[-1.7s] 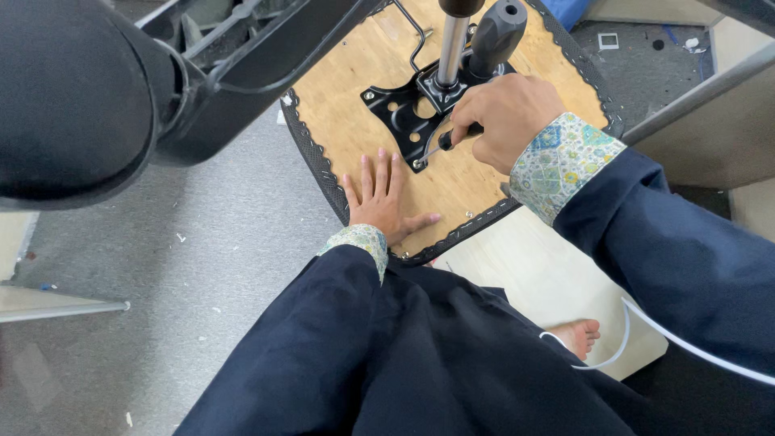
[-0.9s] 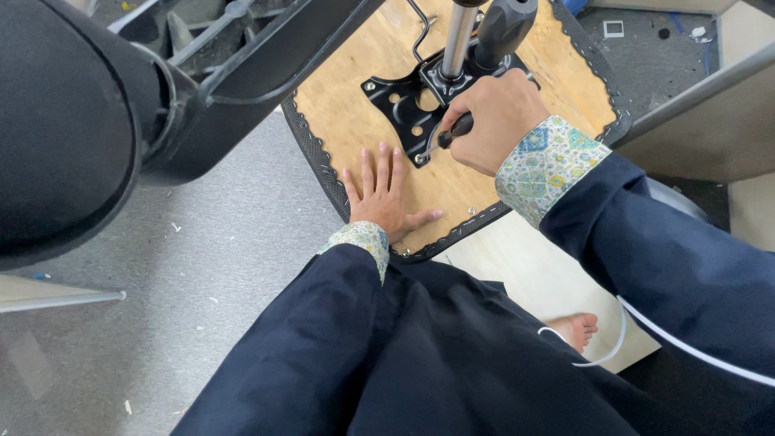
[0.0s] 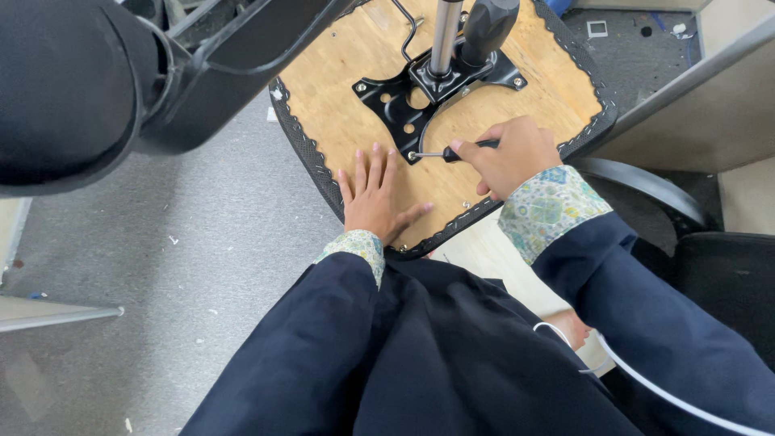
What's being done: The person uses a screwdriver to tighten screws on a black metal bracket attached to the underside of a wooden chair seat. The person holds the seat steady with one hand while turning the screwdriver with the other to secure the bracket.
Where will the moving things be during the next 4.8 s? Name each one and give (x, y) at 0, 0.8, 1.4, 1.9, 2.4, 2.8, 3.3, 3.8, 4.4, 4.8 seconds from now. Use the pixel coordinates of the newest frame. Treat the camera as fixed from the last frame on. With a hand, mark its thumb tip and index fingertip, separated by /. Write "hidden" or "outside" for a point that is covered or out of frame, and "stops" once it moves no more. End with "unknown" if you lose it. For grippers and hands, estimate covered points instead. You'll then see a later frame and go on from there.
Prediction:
black-handled screwdriver: (453, 153) (491, 157) (515, 218) (493, 200) (473, 183) (500, 160) (496, 188) (493, 216) (508, 205) (568, 184)
office chair with wooden seat underside: (441, 94) (441, 102) (441, 104) (440, 100) (444, 95) (439, 84) (377, 115) (402, 117) (423, 94) (435, 99)
left hand: (434, 207)/(391, 148) (379, 193)/(326, 206) (376, 190)/(304, 121) (377, 185)/(289, 137) (378, 182)/(291, 132) (399, 181)/(350, 160) (412, 206)/(315, 187) (354, 160)/(293, 181) (361, 167)/(347, 178) (401, 195)/(400, 212)
right hand: (458, 146)/(478, 156) (513, 171)/(502, 181) (492, 235)/(496, 235) (461, 211)/(467, 206) (442, 202)/(446, 194) (470, 183)/(472, 175) (482, 207)/(492, 199) (447, 231)/(466, 225) (465, 232)/(477, 222) (528, 214)/(533, 197)

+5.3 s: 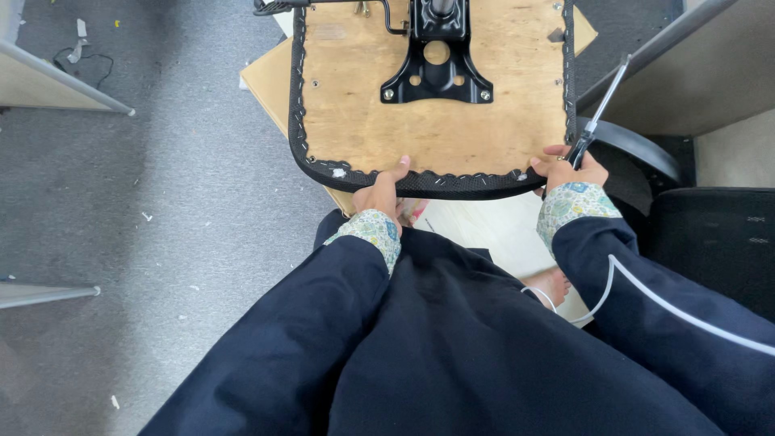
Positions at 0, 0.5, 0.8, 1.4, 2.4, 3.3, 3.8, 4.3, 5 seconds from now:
black-handled screwdriver: (585, 138) (528, 162) (536, 156) (525, 155) (460, 90) (449, 75) (447, 71) (434, 60) (428, 55)
left hand: (406, 158)/(400, 177) (346, 138)/(291, 168) (348, 147)/(324, 169) (361, 166)/(296, 163) (420, 171)/(373, 106) (421, 175)/(375, 109) stops
right hand: (535, 160)/(544, 151) (482, 180)/(489, 170) (492, 177)/(498, 165) (502, 192)/(504, 179) (477, 113)/(485, 87) (460, 71)/(466, 51) (459, 72)/(464, 53) (428, 46)/(454, 32) (416, 33)/(448, 17)

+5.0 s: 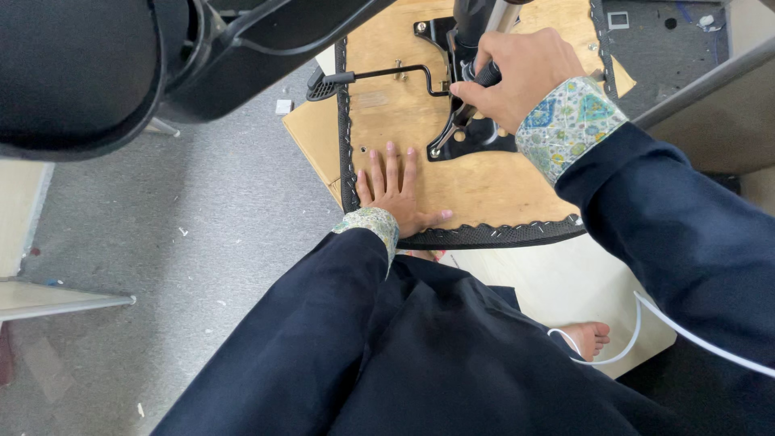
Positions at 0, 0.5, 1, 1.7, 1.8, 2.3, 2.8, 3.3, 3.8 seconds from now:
black-handled screwdriver: (466, 110) (461, 114) (462, 114) (463, 113) (463, 111) (462, 110) (460, 112) (461, 124) (455, 131)
right hand: (455, 90)/(488, 76) (452, 99)/(470, 83) (459, 117)/(467, 85) (464, 118)/(471, 95) (463, 118)/(472, 95) (463, 111)/(470, 94) (462, 113)/(473, 97) (455, 108)/(500, 98) (470, 121)/(476, 107)

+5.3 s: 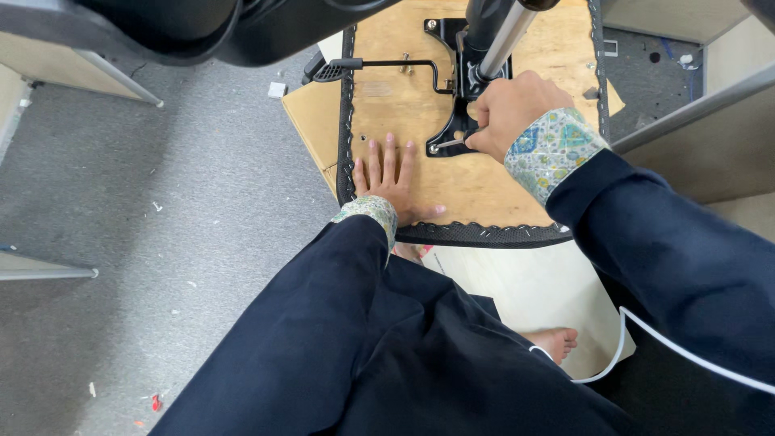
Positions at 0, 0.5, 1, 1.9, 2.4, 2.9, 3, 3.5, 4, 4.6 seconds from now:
black-handled screwdriver: (461, 142) (464, 136) (475, 134) (453, 137) (450, 143) (458, 138) (465, 133) (468, 136) (467, 130) (458, 141)
right hand: (469, 144)/(488, 129) (472, 138)/(496, 127) (494, 141)/(488, 119) (475, 142)/(469, 125) (467, 141)/(461, 117) (476, 135)/(482, 110) (485, 140)/(490, 121) (482, 143)/(471, 127) (467, 131)/(479, 116) (479, 150)/(477, 137)

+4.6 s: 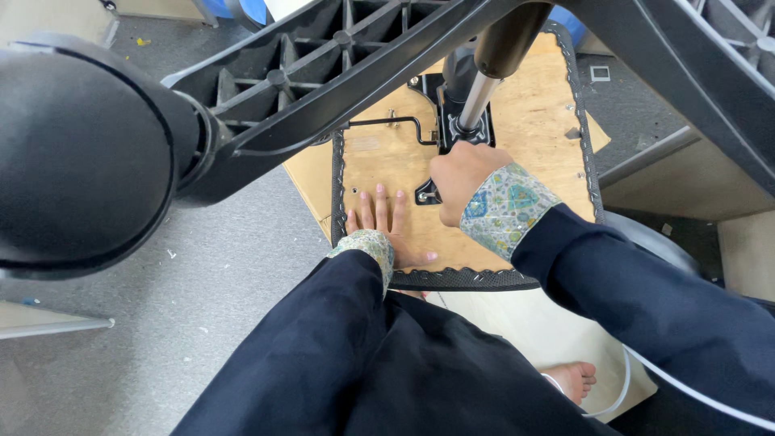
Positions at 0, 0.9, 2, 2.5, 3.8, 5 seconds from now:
black-handled screwdriver: (435, 194) (436, 195) (448, 186) (448, 187) (436, 190) (429, 191)
right hand: (455, 202)/(454, 189) (455, 200)/(455, 185) (460, 195)/(462, 180) (465, 193)/(464, 182) (448, 182)/(458, 158) (436, 173)/(440, 146)

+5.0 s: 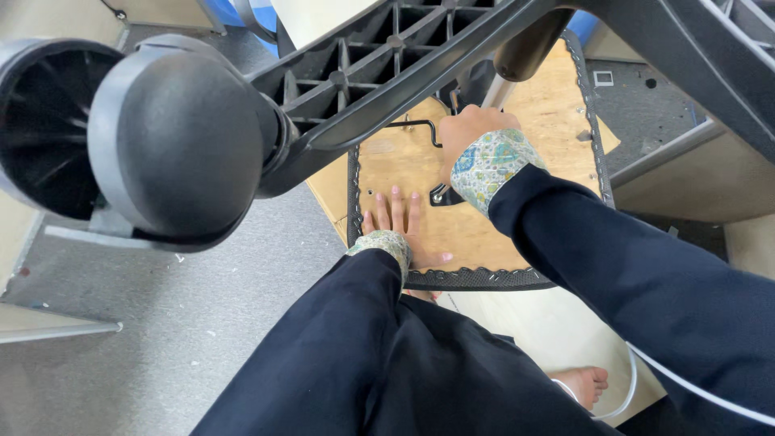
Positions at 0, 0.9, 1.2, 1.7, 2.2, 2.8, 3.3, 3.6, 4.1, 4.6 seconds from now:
left hand: (450, 261)/(415, 194) (452, 259)/(414, 193) (451, 260)/(414, 193) (451, 258)/(413, 191) (446, 256)/(410, 193) (446, 238)/(416, 235) (474, 277)/(451, 275) (461, 251)/(434, 256) stops
right hand: (452, 174)/(455, 148) (456, 182)/(463, 159) (452, 188)/(457, 166) (452, 193)/(457, 173) (457, 192)/(465, 171) (464, 190)/(470, 173) (463, 186)/(469, 167) (455, 184)/(454, 175) (446, 180)/(449, 164) (450, 175)/(456, 153)

